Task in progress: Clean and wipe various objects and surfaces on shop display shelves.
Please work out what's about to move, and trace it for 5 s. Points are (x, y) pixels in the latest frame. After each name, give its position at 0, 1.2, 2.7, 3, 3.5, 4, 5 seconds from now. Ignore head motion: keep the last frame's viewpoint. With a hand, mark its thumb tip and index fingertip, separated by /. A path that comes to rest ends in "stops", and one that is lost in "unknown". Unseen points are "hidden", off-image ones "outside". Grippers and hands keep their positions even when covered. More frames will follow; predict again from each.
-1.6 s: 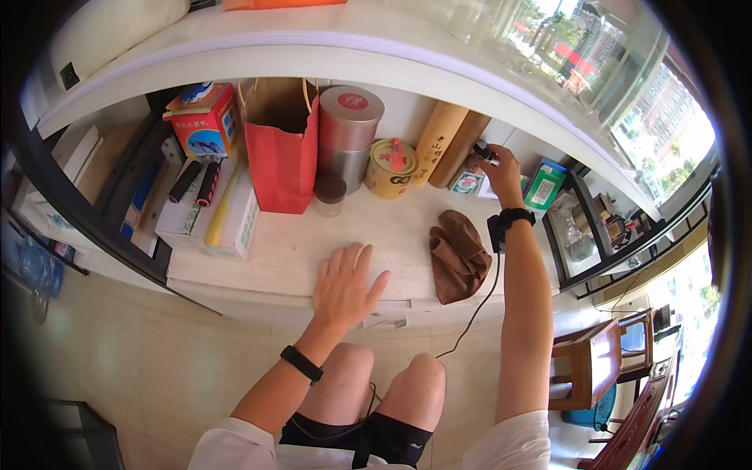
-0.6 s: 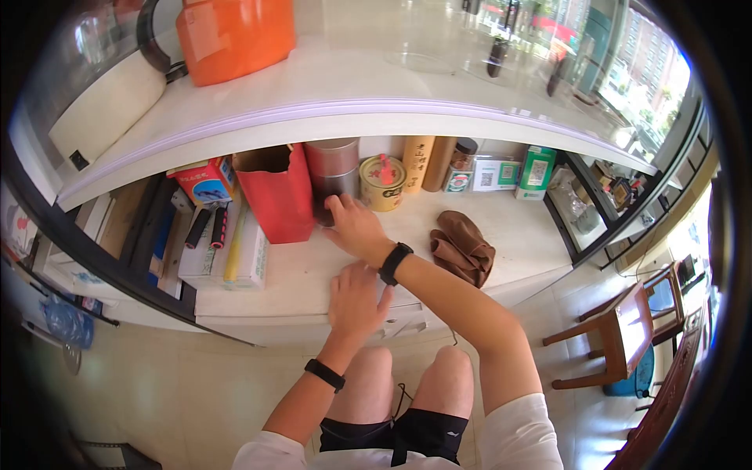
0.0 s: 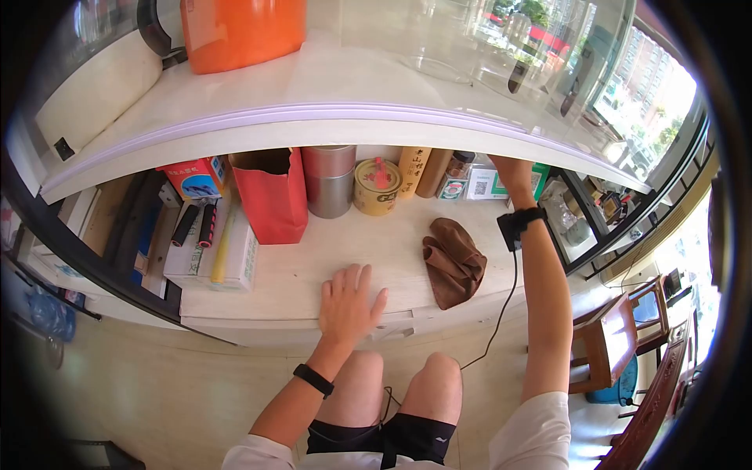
brown cleaning cloth: (454, 261) (396, 290) (333, 318) (430, 300) (427, 299) (384, 296) (386, 320)
left hand: (383, 291)/(365, 267) (374, 290)/(363, 262) (288, 361)/(277, 350) (278, 314)/(268, 295) (426, 389)/(433, 379) (281, 299)/(288, 293) (319, 294)/(316, 277)
right hand: (486, 146)/(493, 134) (386, 315)/(383, 288) (346, 338)/(324, 324) (434, 311)/(430, 289) (430, 306)/(429, 283) (383, 306)/(380, 294) (376, 341)/(367, 325)

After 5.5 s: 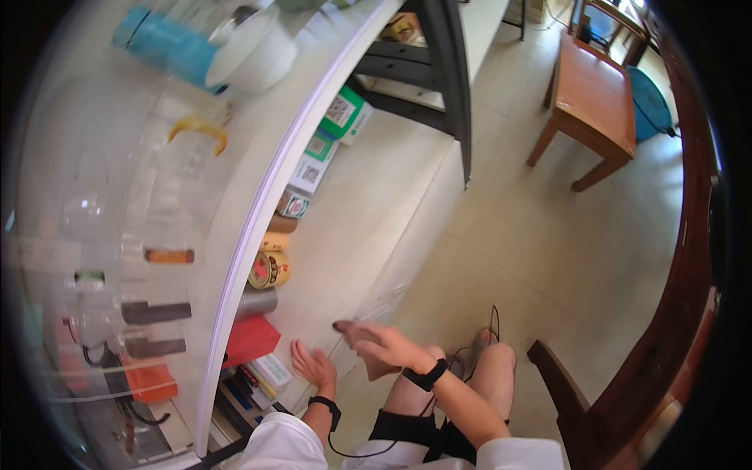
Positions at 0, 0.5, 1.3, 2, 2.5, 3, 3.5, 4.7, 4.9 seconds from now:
brown cleaning cloth: (367, 349) (457, 385) outside outside outside outside (502, 390) (609, 66) (594, 44)
left hand: (316, 349)/(298, 341) (319, 348)/(299, 337) outside outside outside outside (474, 411)/(491, 377) (596, 56)/(602, 85) (579, 41)/(592, 65)
right hand: (360, 343)/(353, 324) (471, 376)/(474, 366) outside outside outside outside (573, 412)/(539, 381) (611, 52)/(605, 56) (595, 25)/(588, 34)

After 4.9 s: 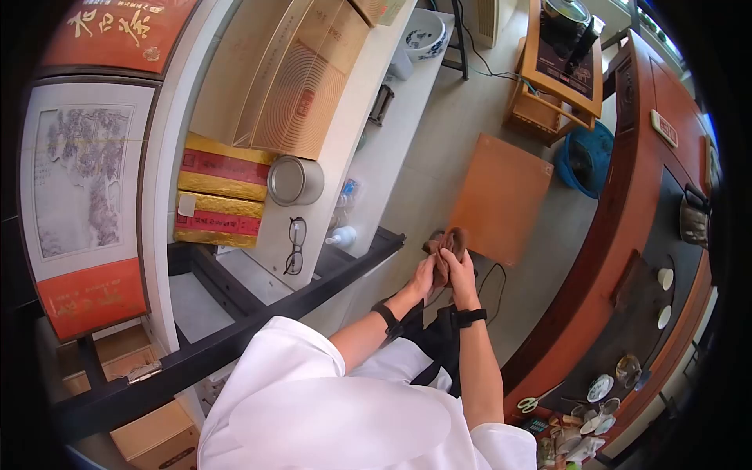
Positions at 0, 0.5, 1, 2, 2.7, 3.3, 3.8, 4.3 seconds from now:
brown cleaning cloth: (447, 253) (402, 176) (375, 182) hidden (381, 157) (391, 148) (388, 153) (409, 107)
left hand: (432, 253)/(446, 259) (407, 280)/(405, 277) (403, 260)/(402, 252) (379, 199)/(365, 187) (387, 212)/(375, 201) unknown
right hand: (446, 249)/(447, 242) (405, 189)/(408, 168) (383, 193)/(373, 181) unknown

